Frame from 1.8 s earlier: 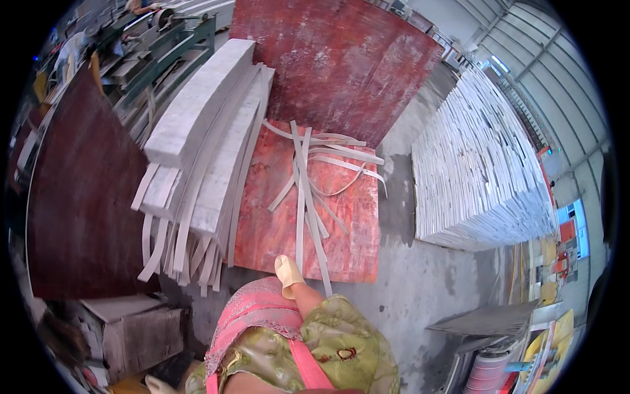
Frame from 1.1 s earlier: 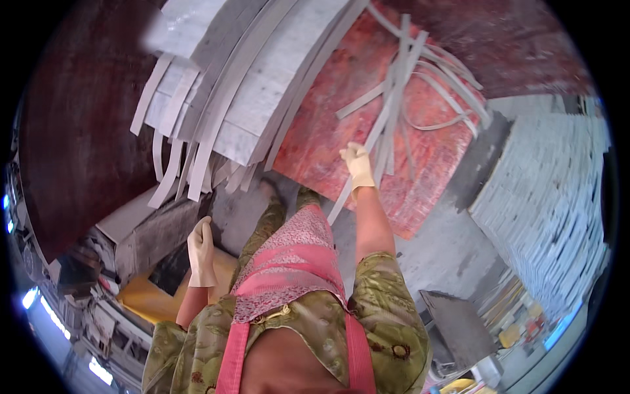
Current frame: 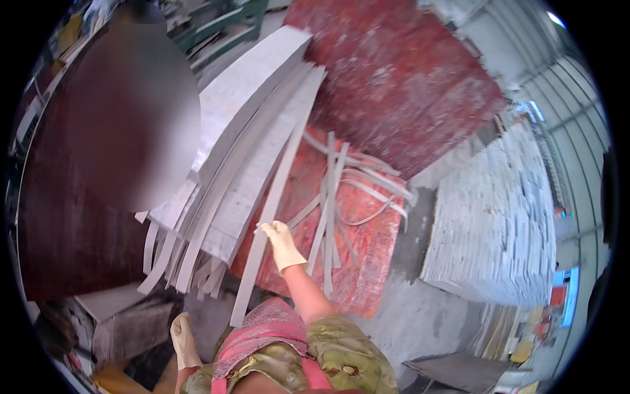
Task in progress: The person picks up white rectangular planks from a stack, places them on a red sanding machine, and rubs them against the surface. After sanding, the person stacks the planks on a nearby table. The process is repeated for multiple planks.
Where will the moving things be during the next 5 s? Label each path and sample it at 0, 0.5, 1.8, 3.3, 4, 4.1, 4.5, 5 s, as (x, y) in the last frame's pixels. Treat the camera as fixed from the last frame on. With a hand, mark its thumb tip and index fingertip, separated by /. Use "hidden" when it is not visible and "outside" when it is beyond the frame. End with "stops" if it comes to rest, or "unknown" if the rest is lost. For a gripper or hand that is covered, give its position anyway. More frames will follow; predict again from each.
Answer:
long grey spacer strip: (282, 177) (253, 176) (256, 167) stops
left hand: (182, 317)/(188, 316) (158, 331)/(163, 330) (169, 301)/(172, 310) (178, 295)/(179, 306) (181, 295)/(184, 307) stops
right hand: (264, 224)/(259, 227) (233, 199)/(235, 202) (265, 230)/(258, 228) (284, 262)/(283, 263) (285, 260)/(284, 263) (285, 260)/(284, 263) (281, 259)/(279, 262) (281, 260)/(277, 264)

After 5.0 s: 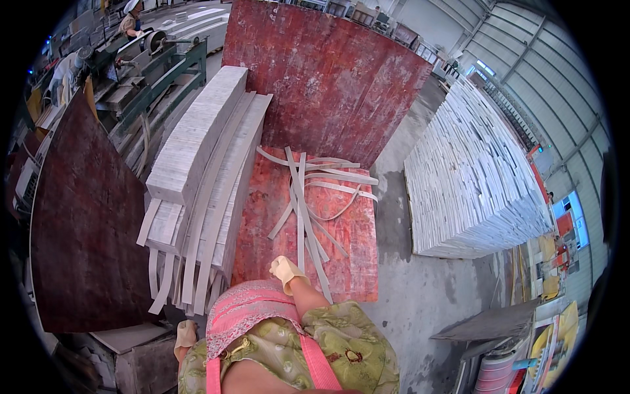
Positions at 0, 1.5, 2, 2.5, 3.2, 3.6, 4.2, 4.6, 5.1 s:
long grey spacer strip: (225, 185) (225, 185) (225, 185) (225, 185) (220, 210) (224, 217) (223, 221) (223, 222) (224, 241)
left hand: (188, 319)/(195, 327) (188, 321)/(193, 329) (196, 332)/(194, 327) (193, 342)/(196, 344) (193, 351)/(199, 353) (196, 350)/(201, 350) (195, 346)/(200, 349) (203, 355)/(211, 360) (212, 370)/(218, 372)
right hand: (270, 264)/(268, 268) (263, 259)/(263, 261) (255, 255)/(254, 254) (217, 270)/(220, 277) (203, 278)/(209, 283) (214, 285)/(217, 289) (214, 277)/(214, 283) (215, 276)/(215, 284) (237, 296)/(242, 300)

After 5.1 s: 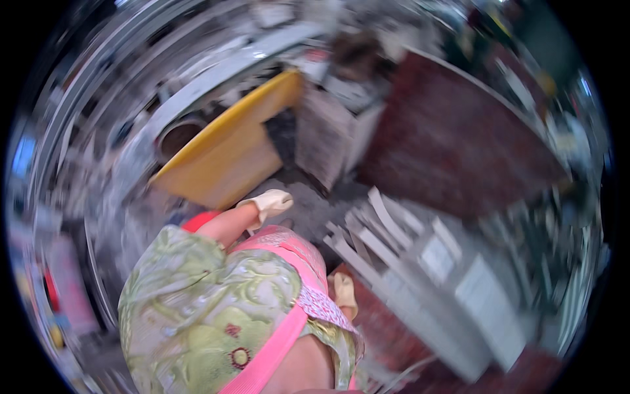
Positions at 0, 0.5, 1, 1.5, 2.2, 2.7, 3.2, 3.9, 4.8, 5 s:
bundle of white marble planks: hidden (150, 132) (150, 132) (150, 132) (152, 137) (154, 138) (152, 137) (147, 151) (149, 129) (149, 123)
white marble plank: hidden (165, 121) (165, 121) (165, 121) (165, 121) (165, 121) (165, 121) (168, 127) (171, 105) (161, 116)
left hand: (291, 203)/(285, 205) (164, 138)/(162, 140) (155, 143)/(158, 129) (151, 151)/(152, 139) (154, 141)/(160, 130) (153, 142)/(149, 147) (157, 140)/(157, 151) (151, 151)/(156, 157) (151, 139)/(153, 129) (150, 128)/(152, 123)
right hand: (337, 274)/(330, 275) (328, 235)/(324, 244) (264, 137)/(269, 139) (173, 122)/(169, 118) (173, 123)/(168, 120) (169, 145)/(160, 134) (161, 136)/(156, 127) (160, 147)/(156, 132) (172, 103)/(174, 97) (159, 112)/(161, 106)

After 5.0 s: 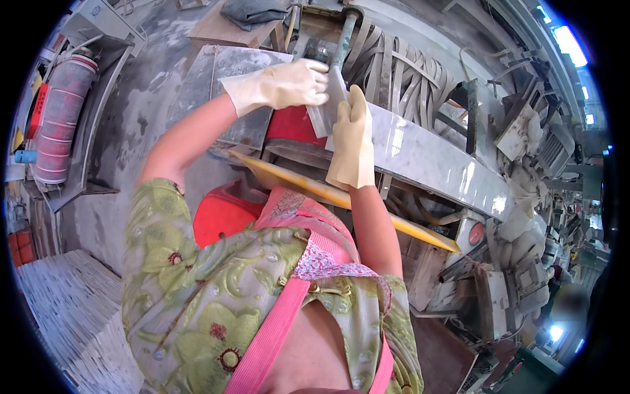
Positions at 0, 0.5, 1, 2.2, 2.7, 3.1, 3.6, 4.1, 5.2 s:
bundle of white marble planks: (319, 110) (318, 92) (305, 101) (349, 114) (354, 113) (374, 115) (372, 128) stops
left hand: (308, 99)/(319, 95) (323, 80)/(320, 92) (312, 97)/(306, 92) (364, 106)/(345, 85) (372, 121)/(349, 79) (395, 125)/(384, 86) (397, 131)/(410, 113) (400, 133)/(401, 131) (402, 137)/(410, 128)
right hand: (344, 103)/(353, 88) (313, 110)/(323, 99) (326, 123)/(348, 109) (369, 129)/(384, 128) (389, 135)/(393, 135) (401, 134)/(406, 133) (390, 146)/(408, 138) (404, 139)/(412, 136) (425, 162)/(445, 159)

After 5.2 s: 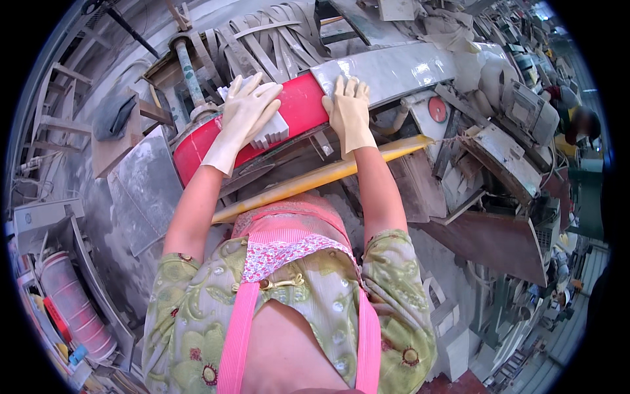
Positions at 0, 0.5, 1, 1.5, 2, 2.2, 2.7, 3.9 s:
bundle of white marble planks: (258, 116) (255, 116) (252, 114) (249, 110) (246, 115) (253, 109) (253, 109) (246, 100)
left hand: (278, 102)/(279, 88) (274, 103)/(279, 84) (249, 95)/(254, 80) (217, 63)/(240, 67) (243, 74)/(257, 74) (230, 79)/(241, 76) (214, 90)/(227, 82) (228, 122)/(228, 82)
right hand: (328, 96)/(343, 77) (291, 84)/(296, 83) (355, 82)/(363, 78) (267, 113)/(280, 101) (239, 155)/(292, 107) (265, 146)/(293, 87) (262, 140)/(301, 87) (258, 125)/(283, 85)

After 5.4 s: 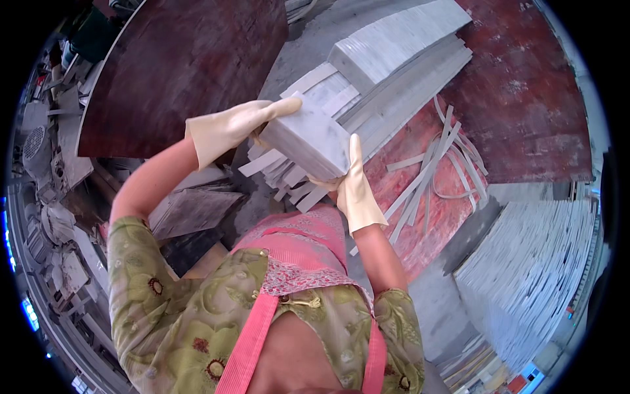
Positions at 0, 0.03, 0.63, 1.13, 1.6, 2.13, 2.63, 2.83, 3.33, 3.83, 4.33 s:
bundle of white marble planks: (308, 138) (311, 130) (324, 91) (333, 83) (338, 86) (335, 86) (332, 83) (335, 84) (337, 82) (337, 81) (328, 89)
left hand: (293, 103)/(290, 126) (300, 93)/(294, 119) (331, 49)/(309, 73) (316, 55)/(325, 53) (310, 70)/(333, 52) (326, 51)/(324, 56) (321, 55)/(324, 63) (323, 55)/(324, 63) (341, 50)/(341, 55) (344, 48)/(343, 52) (295, 69)/(300, 64)
right hand: (358, 136)/(324, 137) (360, 130)/(326, 132) (366, 97)/(325, 121) (384, 74)/(375, 87) (379, 82)/(375, 93) (373, 99)/(375, 93) (335, 92)/(353, 98) (341, 97)/(357, 95) (346, 82)/(361, 87) (411, 88)/(403, 84) (349, 124)/(347, 130)

